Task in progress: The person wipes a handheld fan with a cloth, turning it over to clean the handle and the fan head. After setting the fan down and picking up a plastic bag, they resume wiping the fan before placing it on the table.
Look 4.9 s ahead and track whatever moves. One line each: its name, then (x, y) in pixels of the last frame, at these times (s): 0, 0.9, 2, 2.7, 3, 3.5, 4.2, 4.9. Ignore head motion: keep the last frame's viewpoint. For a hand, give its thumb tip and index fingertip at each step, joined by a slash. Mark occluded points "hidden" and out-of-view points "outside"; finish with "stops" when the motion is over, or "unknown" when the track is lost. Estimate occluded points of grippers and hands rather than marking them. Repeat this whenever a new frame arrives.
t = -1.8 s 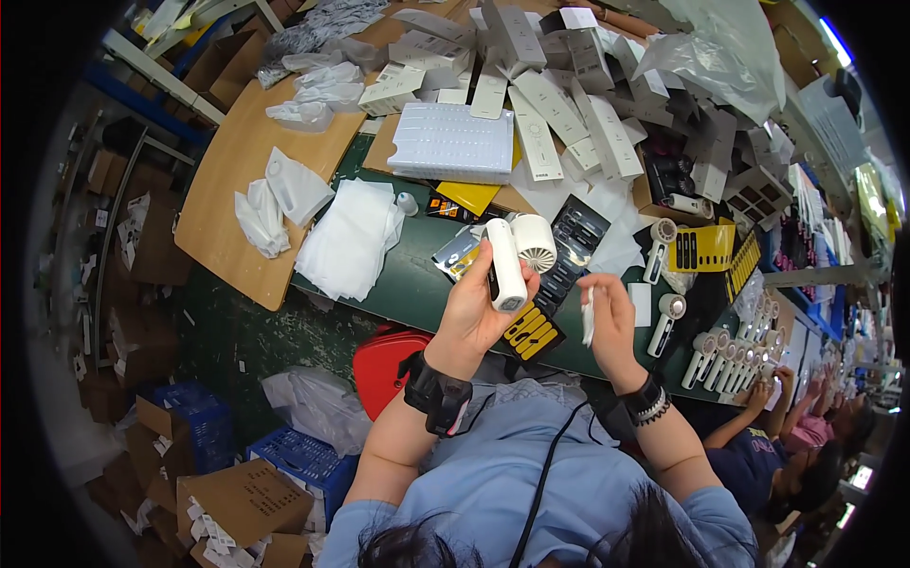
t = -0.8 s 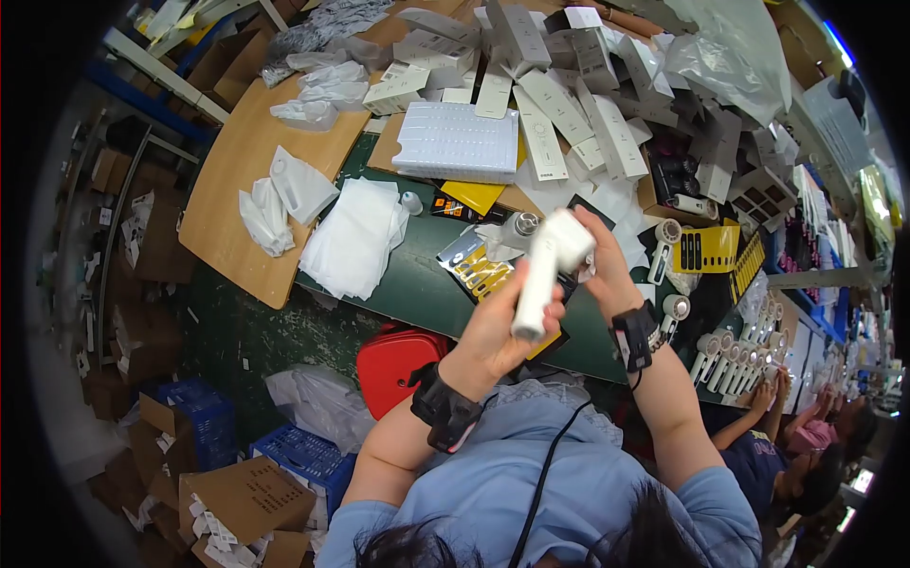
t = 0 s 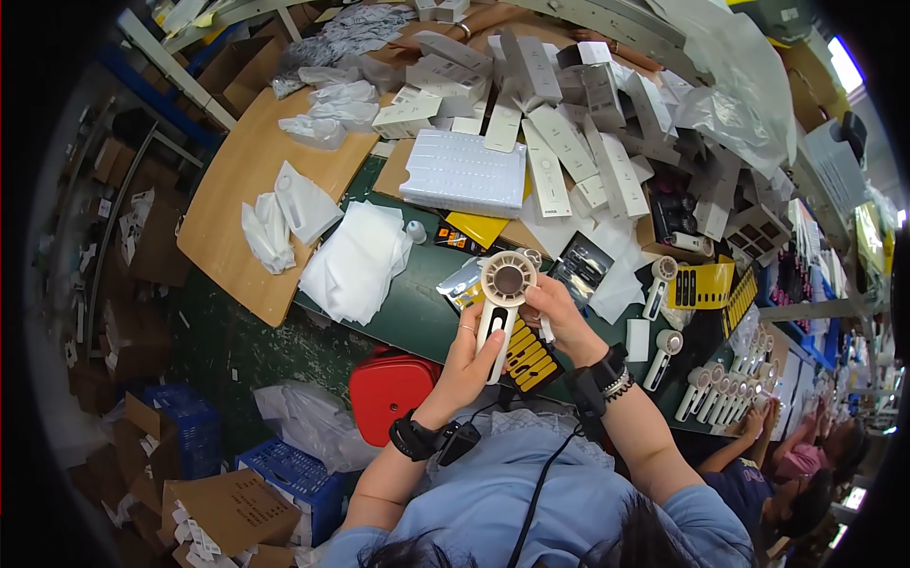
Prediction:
white handheld fan: (502, 305) (345, 308) (444, 319) (433, 317) (429, 323) (428, 316) (432, 325) (429, 327)
small white cloth: (546, 328) (513, 364) hidden hidden hidden hidden hidden hidden
translucent plastic bag: hidden (346, 254) (367, 259) (379, 259) (389, 264) (396, 273) (402, 274) (394, 275)
left hand: (501, 330)/(495, 305) (352, 318)/(369, 316) (386, 299)/(380, 297) (399, 296)/(394, 296) (407, 308)/(403, 306) (409, 309)/(409, 310) (414, 312)/(415, 307) (404, 303)/(402, 303)
right hand: (529, 285)/(508, 283) (482, 334)/(472, 330) (456, 352)/(455, 350) (448, 345)/(458, 338) (453, 353)/(460, 340) (450, 343)/(455, 336) (452, 353)/(452, 349) (447, 356)/(459, 343)

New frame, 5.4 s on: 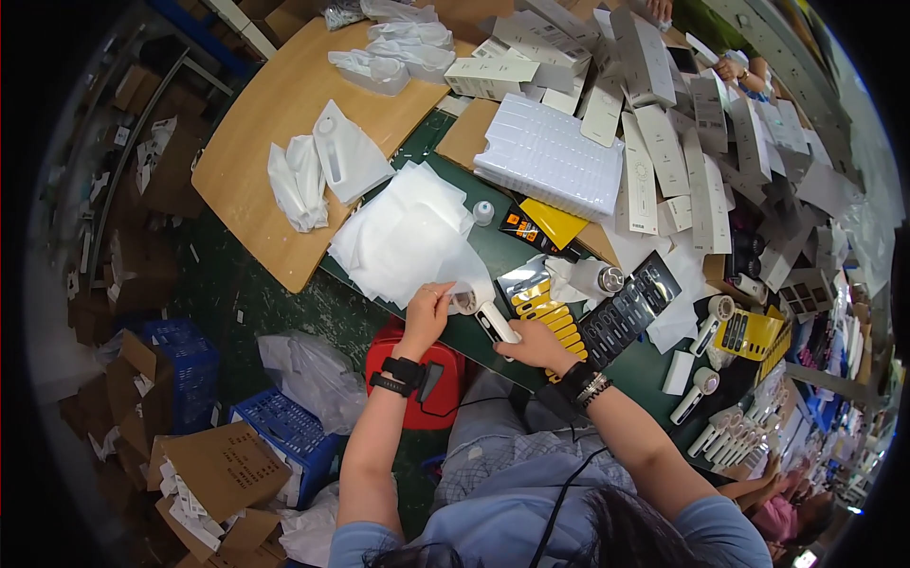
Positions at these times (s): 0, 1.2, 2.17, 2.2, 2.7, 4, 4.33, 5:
white handheld fan: (483, 312) (463, 327) (379, 148) (373, 146) (341, 127) (386, 136) stops
white handheld fan: (695, 393) (695, 393) (695, 393) (695, 393) (703, 389) (691, 399) (675, 391) (674, 391)
small white cloth: hidden hidden (537, 376) (547, 386) (672, 409) (714, 421) (668, 382) (617, 471)
translucent plastic bag: (455, 267) (458, 306) (382, 148) (376, 146) (342, 125) (387, 134) stops
left hand: (449, 294)/(452, 287) (479, 377)/(481, 372) (398, 193)/(386, 160) (384, 191)/(374, 159) (357, 146)/(359, 140) (654, 348)/(685, 379) (633, 330)/(671, 349) (647, 330)/(676, 361)
right hand: (498, 348)/(512, 339) (461, 338)/(456, 333) (522, 360)/(525, 322) (533, 374)/(532, 340) (666, 404)/(682, 394) (717, 424)/(731, 379) (682, 397)/(689, 384) (643, 459)/(636, 463)

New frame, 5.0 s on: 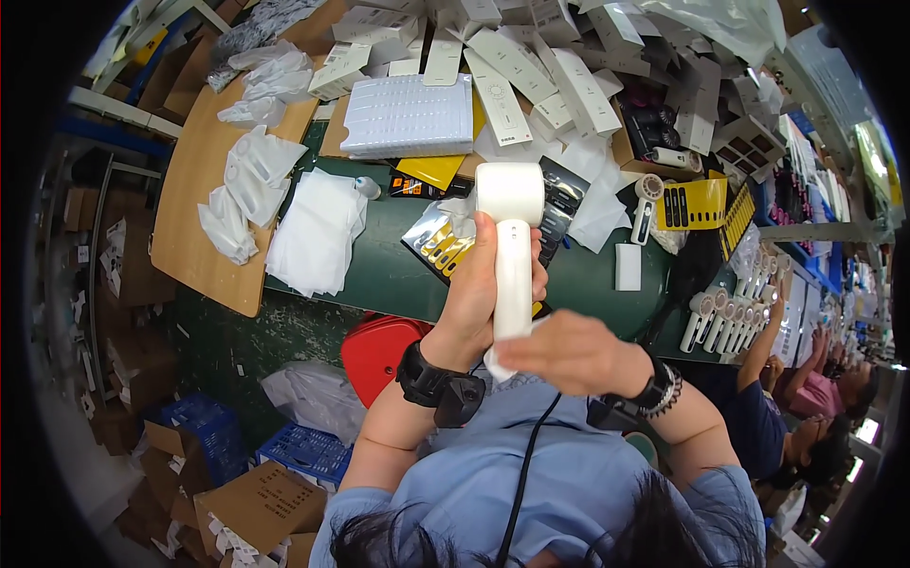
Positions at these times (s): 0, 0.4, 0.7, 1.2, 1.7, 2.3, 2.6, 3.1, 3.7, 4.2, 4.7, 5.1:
white handheld fan: (512, 256) (495, 238) (490, 245) (476, 252) (479, 253) (453, 245) (453, 250) (442, 252) (456, 236) (477, 237) (459, 224) (484, 224)
small white cloth: (500, 364) (609, 280) (561, 325) (562, 340) (562, 336) (584, 332) (532, 298) (515, 331) (512, 306) (511, 239) (503, 364) (528, 225)
left hand: (469, 211)/(535, 232) (456, 199)/(519, 214) (451, 207)/(507, 217) (437, 228)/(487, 226) (432, 230)/(484, 226) (411, 224)/(458, 217) (412, 230)/(466, 223) (408, 243)/(453, 238) (436, 216)/(477, 227) (442, 220)/(503, 219) (428, 207)/(494, 198) (437, 200)/(514, 205)
right hand: (537, 347)/(512, 348) (614, 273)/(603, 258) (531, 336)/(522, 261) (520, 329)/(533, 295) (521, 310)/(532, 308) (539, 349)/(528, 262) (483, 311)/(465, 242) (482, 313)/(459, 272) (482, 301)/(463, 272) (544, 241)/(526, 224) (536, 355)/(508, 367) (577, 229)/(540, 210)

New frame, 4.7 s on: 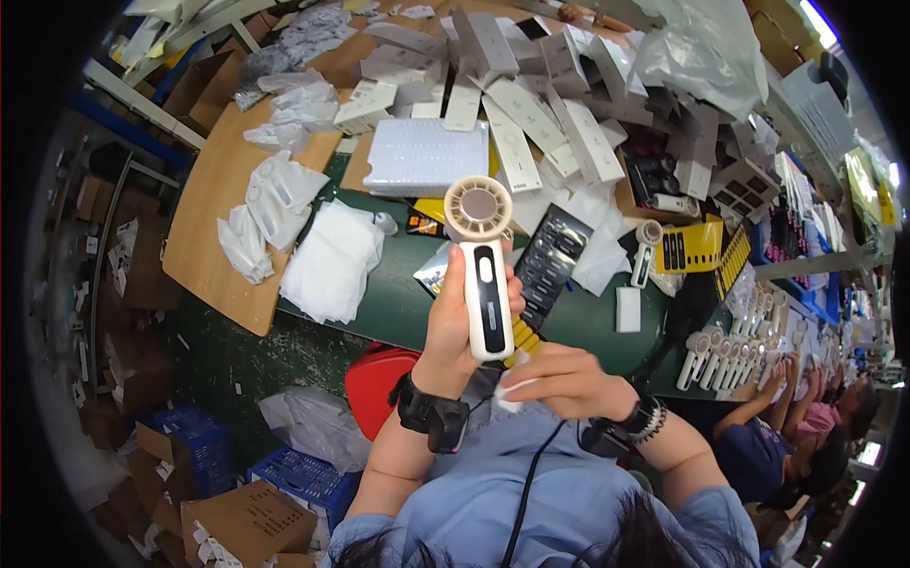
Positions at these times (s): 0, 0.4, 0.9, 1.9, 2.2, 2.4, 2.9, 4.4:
white handheld fan: (483, 266) (504, 267) (475, 264) (497, 274) (482, 262) (484, 266) (402, 293) (495, 284)
small white cloth: (512, 393) (542, 270) (524, 375) (516, 330) (557, 383) (555, 355) (581, 331) hidden
white rectangular sponge: (627, 310) (627, 310) (627, 310) (627, 310) (627, 310) (627, 310) (627, 310) (543, 363)
left hand: (453, 249)/(511, 245) (462, 244)/(529, 251) (440, 244)/(504, 251) (459, 263)/(504, 263) (443, 250)/(503, 253) (441, 251)/(505, 254) (376, 289)/(416, 268) (475, 277)/(510, 288)
right hand: (542, 387)/(517, 395) (583, 274)/(553, 257) (547, 377)/(522, 385) (517, 368)/(513, 367) (571, 376)/(576, 380) (575, 354)/(585, 349) (583, 311)/(579, 310) (569, 379)/(531, 359)

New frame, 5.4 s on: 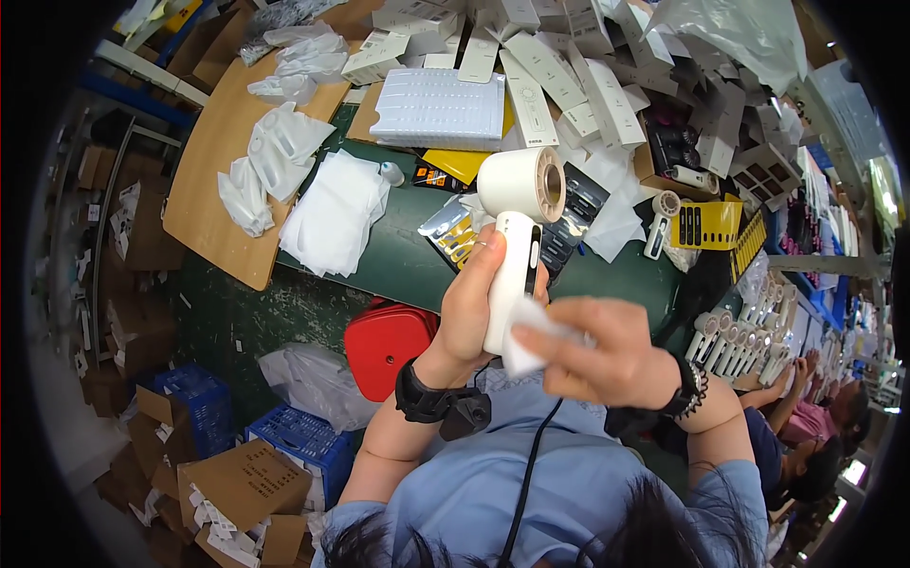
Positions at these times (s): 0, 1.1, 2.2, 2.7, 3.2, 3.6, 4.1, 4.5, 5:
white handheld fan: (518, 244) (523, 233) (507, 205) (513, 210) (510, 217) (515, 226) (527, 237) (521, 238) (507, 235)
small white cloth: hidden hidden hidden hidden hidden hidden (636, 295) (623, 306) (617, 295)
white rectangular sponge: (535, 338) (534, 301) (520, 369) (525, 291) (521, 306) (514, 336) (648, 224) (612, 241) (580, 272)
left hand: (491, 226)/(527, 245) (495, 222)/(540, 258) (467, 185)/(525, 223) (481, 197)/(536, 231) (479, 209)/(530, 249) (475, 208)/(531, 239) (485, 214)/(555, 238) (479, 218)/(551, 238) (467, 224)/(532, 233)
right hand: (563, 343)/(527, 320) (554, 344)/(521, 322) (555, 374)/(518, 363) (554, 322)/(514, 298) (547, 340)/(508, 325) (549, 327)/(513, 308) (682, 259)/(637, 211) (649, 287)/(607, 228) (609, 310)/(582, 260)

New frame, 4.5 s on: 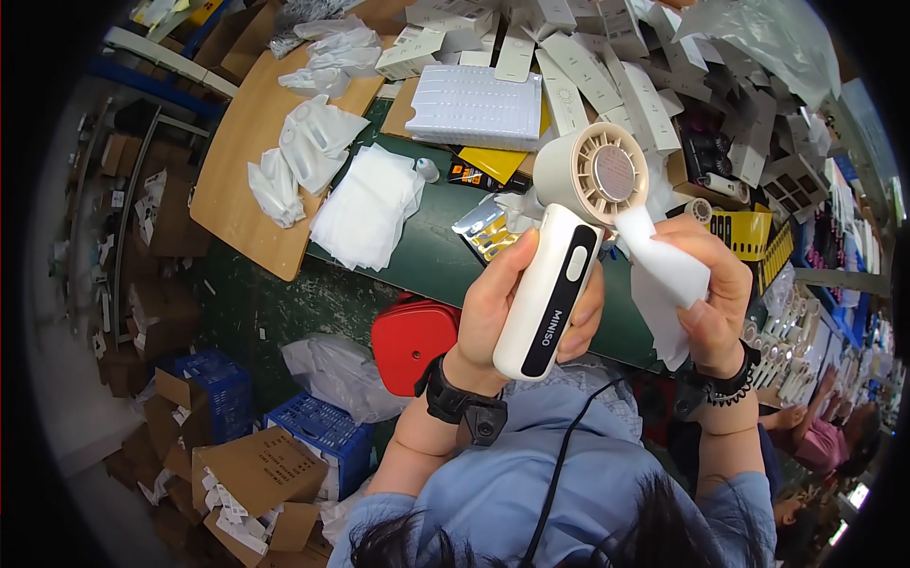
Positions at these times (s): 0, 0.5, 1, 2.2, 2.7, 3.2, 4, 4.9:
white handheld fan: (567, 247) (554, 244) (543, 237) (533, 205) (545, 225) (559, 226) (553, 236) (507, 220)
small white cloth: (663, 319) (658, 309) (653, 298) (590, 287) (590, 283) (641, 281) (610, 292) (589, 331)
white rectangular sponge: (663, 258) (631, 290) (597, 309) (538, 350) (552, 333) (641, 230) (558, 349) (549, 389)
left hand: (526, 225)/(597, 249) (515, 230)/(578, 242) (512, 223)/(555, 216) (504, 194)/(530, 181) (528, 212)/(539, 202) (534, 218)/(554, 210) (523, 234)/(549, 216) (469, 199)/(542, 199)
right hand: (689, 302)/(651, 241) (651, 323)/(627, 273) (587, 359)/(580, 286) (557, 354)/(534, 326) (567, 330)/(547, 306) (619, 262)/(610, 221) (571, 346)/(556, 315) (561, 400)/(542, 375)

